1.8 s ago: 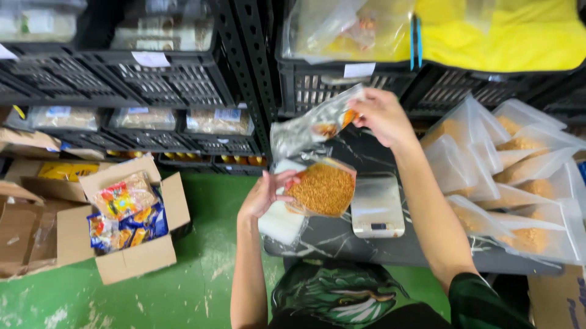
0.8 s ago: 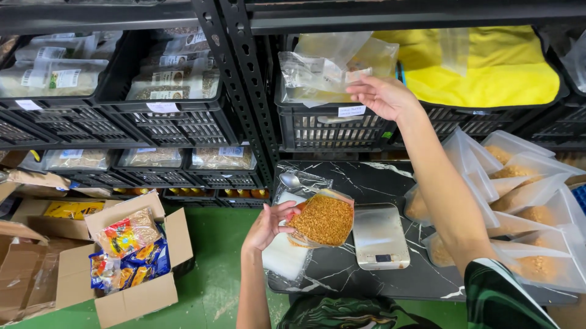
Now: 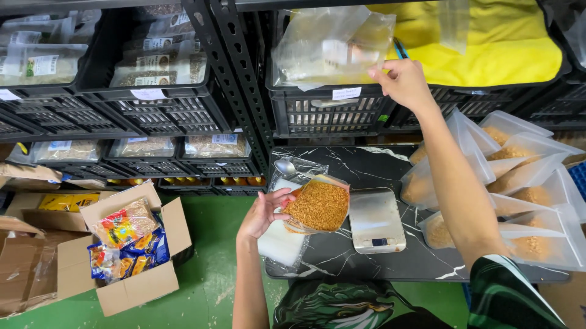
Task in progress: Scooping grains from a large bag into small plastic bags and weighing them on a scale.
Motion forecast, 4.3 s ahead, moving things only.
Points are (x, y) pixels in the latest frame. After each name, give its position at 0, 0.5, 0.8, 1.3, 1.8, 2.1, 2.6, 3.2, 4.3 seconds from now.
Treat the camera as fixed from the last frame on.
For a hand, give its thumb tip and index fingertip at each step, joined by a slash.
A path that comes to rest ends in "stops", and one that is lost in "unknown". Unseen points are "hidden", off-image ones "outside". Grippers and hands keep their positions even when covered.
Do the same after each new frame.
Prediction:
large printed bag of grains: (318, 205) (318, 205) (317, 206) (316, 206) (314, 207) (313, 203) (340, 154) (354, 145) (357, 145)
large clear empty plastic bag: (331, 46) (315, 72) (315, 72) (315, 72) (315, 72) (315, 72) (315, 72) (315, 72) hidden
long blue bag clip: (401, 50) (402, 48) (408, 59) (416, 76) stops
left hand: (262, 192)/(290, 188) (263, 192)/(291, 189) (263, 193)/(291, 190) (260, 192)/(289, 190) (309, 247)/(290, 205) (307, 231)/(290, 203) (311, 152)/(318, 150) (353, 179)/(332, 140) (315, 183)/(312, 185)
right hand: (369, 72)/(390, 91) (411, 75)/(398, 86) (422, 86)/(408, 55) (348, 200)/(335, 168) (337, 234)/(330, 192) (332, 230)/(329, 188) (354, 180)/(358, 141) (365, 172)/(381, 130) (376, 185)/(388, 166)

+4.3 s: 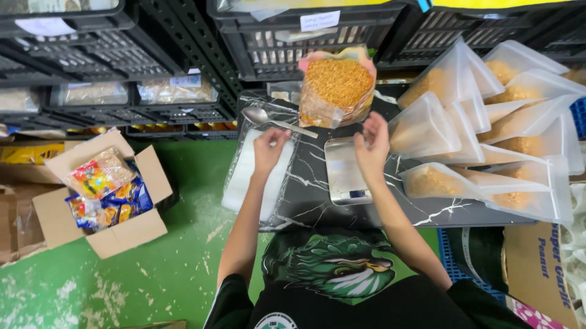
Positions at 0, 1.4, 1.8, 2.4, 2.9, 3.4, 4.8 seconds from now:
small translucent stand-up pouch: (425, 128) (428, 127) (423, 122) (264, 177) (208, 210) (213, 211) (228, 177)
metal spoon: (277, 122) (277, 122) (277, 122) (277, 122) (269, 113) (270, 121) (260, 133)
left hand: (290, 132)/(286, 135) (441, 158)/(419, 117) (440, 146)/(418, 90) (285, 185)/(229, 170) (227, 214)/(168, 209) (232, 215)/(174, 209) (246, 185)/(189, 172)
right hand: (357, 135)/(372, 112) (473, 190)/(473, 178) (482, 172)/(488, 168) (271, 142)/(264, 141) (285, 121)/(287, 120) (283, 131)/(280, 125) (285, 123)/(275, 129)

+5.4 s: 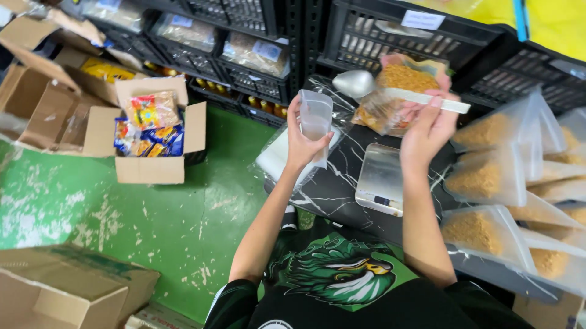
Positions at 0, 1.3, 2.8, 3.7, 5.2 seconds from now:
small translucent stand-up pouch: (315, 122) (371, 110) (364, 112) stops
metal spoon: (398, 93) (460, 94) (444, 100) (459, 92) (443, 102)
left hand: (333, 134)/(296, 97) (379, 129)/(368, 83) (374, 130)/(362, 86) (378, 131)/(366, 86) (375, 133)/(361, 85)
right hand: (439, 99)/(428, 94) (509, 97)/(489, 95) (472, 97)/(457, 97) (509, 93)/(488, 93) (470, 103)/(454, 99)

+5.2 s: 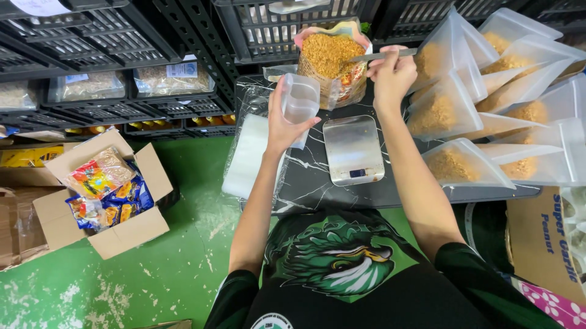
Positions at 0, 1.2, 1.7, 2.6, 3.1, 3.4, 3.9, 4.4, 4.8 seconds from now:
metal spoon: (371, 58) (345, 63) (368, 37) (370, 44) (339, 62) (357, 42) (362, 55) (371, 52) (383, 39)
right hand: (395, 51)/(379, 53) (372, 45)/(352, 49) (389, 22)/(375, 28) (412, 34)/(393, 37) (367, 52)/(343, 53) (384, 23)/(363, 30) (380, 46)/(365, 51) (411, 43)/(393, 46) (429, 20)/(409, 28)

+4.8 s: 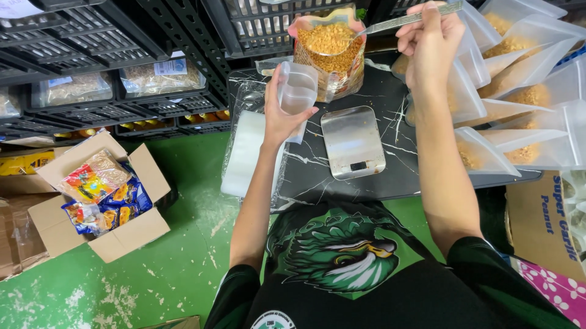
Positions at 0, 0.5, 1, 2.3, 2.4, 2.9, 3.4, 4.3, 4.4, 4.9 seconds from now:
small translucent stand-up pouch: (297, 92) (291, 97) (331, 111) (368, 127) (368, 127) (368, 127) (368, 127) (371, 119) stops
metal spoon: (381, 27) (297, 76) (355, 101) (399, 20) (384, 22) (361, 32) (379, 31) (471, 62) (477, 73) (458, 88)
left hand: (317, 108)/(279, 66) (314, 114)/(272, 70) (347, 135)/(316, 89) (334, 103)/(294, 81) (337, 99)/(294, 72) (334, 91)/(292, 64) (328, 93)/(290, 70) (393, 138)/(358, 81) (393, 138)/(360, 81) (391, 148)/(358, 82)
right hand: (430, 4)/(409, 13) (293, 74)/(301, 89) (352, 98)/(351, 113) (437, 11)/(412, 17) (413, 13)/(393, 17) (393, 18)/(371, 26) (423, 16)/(395, 24) (542, 31)/(508, 46) (541, 43)/(506, 60) (518, 70)/(486, 124)

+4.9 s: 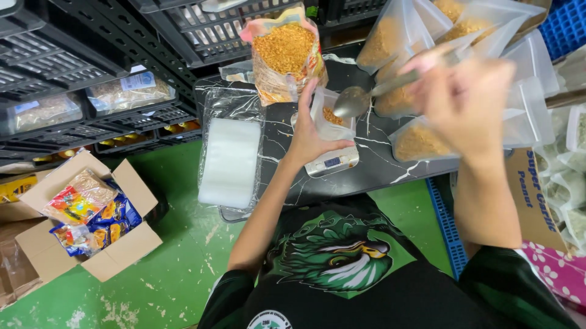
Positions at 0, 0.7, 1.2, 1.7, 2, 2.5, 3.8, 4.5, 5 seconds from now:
metal spoon: (394, 83) (318, 25) (332, 32) (365, 24) (419, 49) (388, 87) (306, 37) (327, 24) (339, 24)
left hand: (352, 144)/(312, 81) (267, 97)/(251, 79) (265, 98)/(271, 95) (335, 137)/(308, 94) (359, 142)/(315, 94) (353, 138)/(315, 95) (263, 115)/(268, 109) (271, 118)/(275, 114) (270, 119)/(275, 115)
right hand: (445, 60)/(424, 116) (340, 6)/(322, 17) (373, 14)/(353, 21) outside/(411, 20) (482, 28)/(458, 33) (422, 65)/(397, 90) (326, 22)/(308, 30) (364, 8)/(345, 12) (382, 9)/(363, 13)

